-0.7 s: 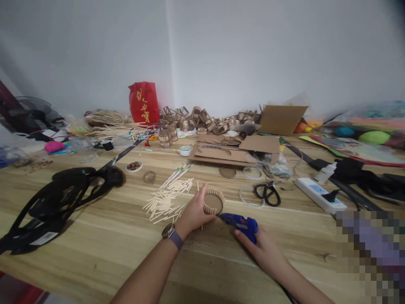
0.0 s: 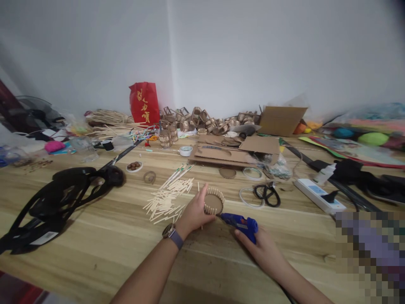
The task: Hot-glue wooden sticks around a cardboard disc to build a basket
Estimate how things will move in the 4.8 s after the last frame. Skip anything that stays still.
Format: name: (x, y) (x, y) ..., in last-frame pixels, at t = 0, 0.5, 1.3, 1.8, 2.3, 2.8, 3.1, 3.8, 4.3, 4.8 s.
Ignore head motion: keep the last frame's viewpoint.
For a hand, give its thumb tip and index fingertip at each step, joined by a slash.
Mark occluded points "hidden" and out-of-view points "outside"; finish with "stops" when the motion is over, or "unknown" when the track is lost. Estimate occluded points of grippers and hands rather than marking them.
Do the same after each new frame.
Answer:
blue hot glue gun: (245, 226) (245, 226) (271, 211) (275, 214) stops
short wooden stick: hidden hidden hidden hidden (192, 182) (224, 207) (219, 211) stops
left hand: (213, 218)/(207, 183) (213, 218)/(207, 183) (204, 199)/(196, 179) (168, 195)/(172, 198) (187, 187)/(191, 188) (222, 211)/(224, 212) (214, 213)/(205, 186) (216, 223)/(207, 184) stops
right hand: (234, 228)/(228, 223) (235, 228)/(230, 222) (270, 209)/(268, 213) (270, 212)/(284, 200) (276, 205)/(274, 202) (228, 206)/(227, 210) (224, 210)/(222, 215) (223, 213)/(219, 217) stops

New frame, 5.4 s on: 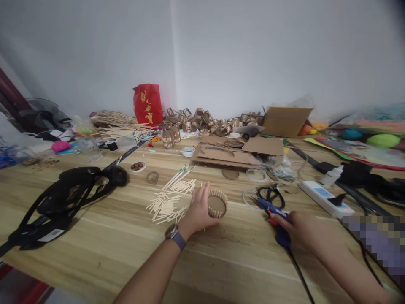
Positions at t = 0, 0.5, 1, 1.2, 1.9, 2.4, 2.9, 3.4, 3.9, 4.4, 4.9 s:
blue hot glue gun: (278, 218) (279, 207) (274, 219) (265, 226) (254, 228) (252, 229) (252, 228) (252, 228) (254, 227) (282, 216) (279, 218)
left hand: (218, 222)/(209, 183) (217, 218)/(211, 185) (217, 220)/(211, 185) (217, 220)/(211, 185) (216, 220)/(212, 185) (217, 220)/(212, 185) (217, 219)/(213, 185) (217, 220)/(212, 185) (218, 220)/(211, 185) (214, 206)/(206, 184) (181, 205)/(183, 208)
right hand: (268, 210)/(291, 233) (276, 219)/(275, 215) (266, 225)/(260, 224) (254, 224)/(254, 237) (242, 229)/(246, 240) (242, 228)/(239, 229) (241, 229)/(236, 226) (241, 229)/(237, 225) (243, 227)/(239, 226) (268, 211)/(268, 213) (271, 217)/(278, 204)

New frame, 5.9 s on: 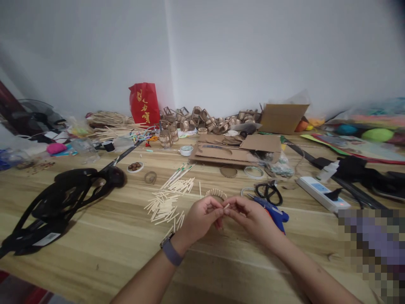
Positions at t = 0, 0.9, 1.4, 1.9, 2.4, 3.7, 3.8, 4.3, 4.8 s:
blue hot glue gun: (277, 215) (277, 215) (277, 215) (277, 215) (277, 215) (272, 206) (272, 204) (264, 221) (253, 226)
left hand: (225, 209)/(221, 212) (219, 224)/(210, 184) (218, 222)/(209, 184) stops
right hand: (225, 209)/(221, 211) (226, 213)/(222, 216) (225, 211)/(223, 215) (225, 211)/(221, 213) (224, 210)/(220, 212) (268, 214)/(271, 216) (268, 213)/(268, 210) (252, 224)/(248, 224) (241, 230)/(234, 224)

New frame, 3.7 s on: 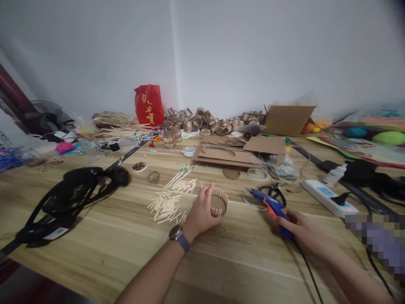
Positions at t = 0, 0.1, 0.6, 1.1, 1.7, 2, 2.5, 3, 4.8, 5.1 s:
blue hot glue gun: (275, 209) (276, 207) (268, 223) (255, 228) (254, 228) (254, 228) (253, 228) (254, 228) (281, 217) (282, 220)
right hand: (271, 217)/(275, 219) (272, 216)/(272, 213) (255, 226)/(251, 227) (243, 231)/(236, 225) (242, 231)/(235, 223) (241, 231)/(235, 223) (242, 231)/(234, 223) (242, 231)/(235, 223) (274, 215)/(282, 206) (278, 217)/(279, 208)

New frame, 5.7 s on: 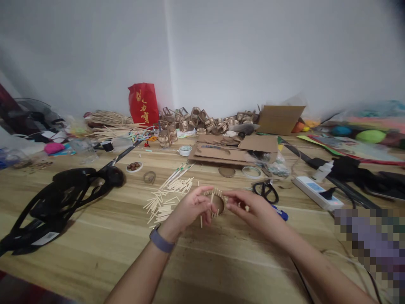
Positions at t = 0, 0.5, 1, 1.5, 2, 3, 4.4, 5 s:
short wooden stick: (212, 198) (226, 205) (220, 211) (220, 210) (220, 211) (219, 211) hidden hidden
left hand: (216, 202)/(214, 188) (215, 208)/(203, 181) (216, 222)/(206, 182) (215, 219)/(204, 183) (216, 221)/(206, 184) (215, 220)/(206, 182) (215, 218)/(206, 183) (216, 213)/(209, 182)
right hand: (227, 205)/(220, 198) (230, 205)/(227, 212) (222, 210)/(219, 213) stops

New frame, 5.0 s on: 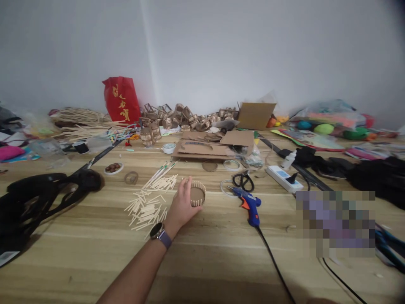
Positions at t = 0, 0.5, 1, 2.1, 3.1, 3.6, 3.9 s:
blue hot glue gun: (250, 203) (250, 203) (249, 202) (232, 207) (227, 210) stops

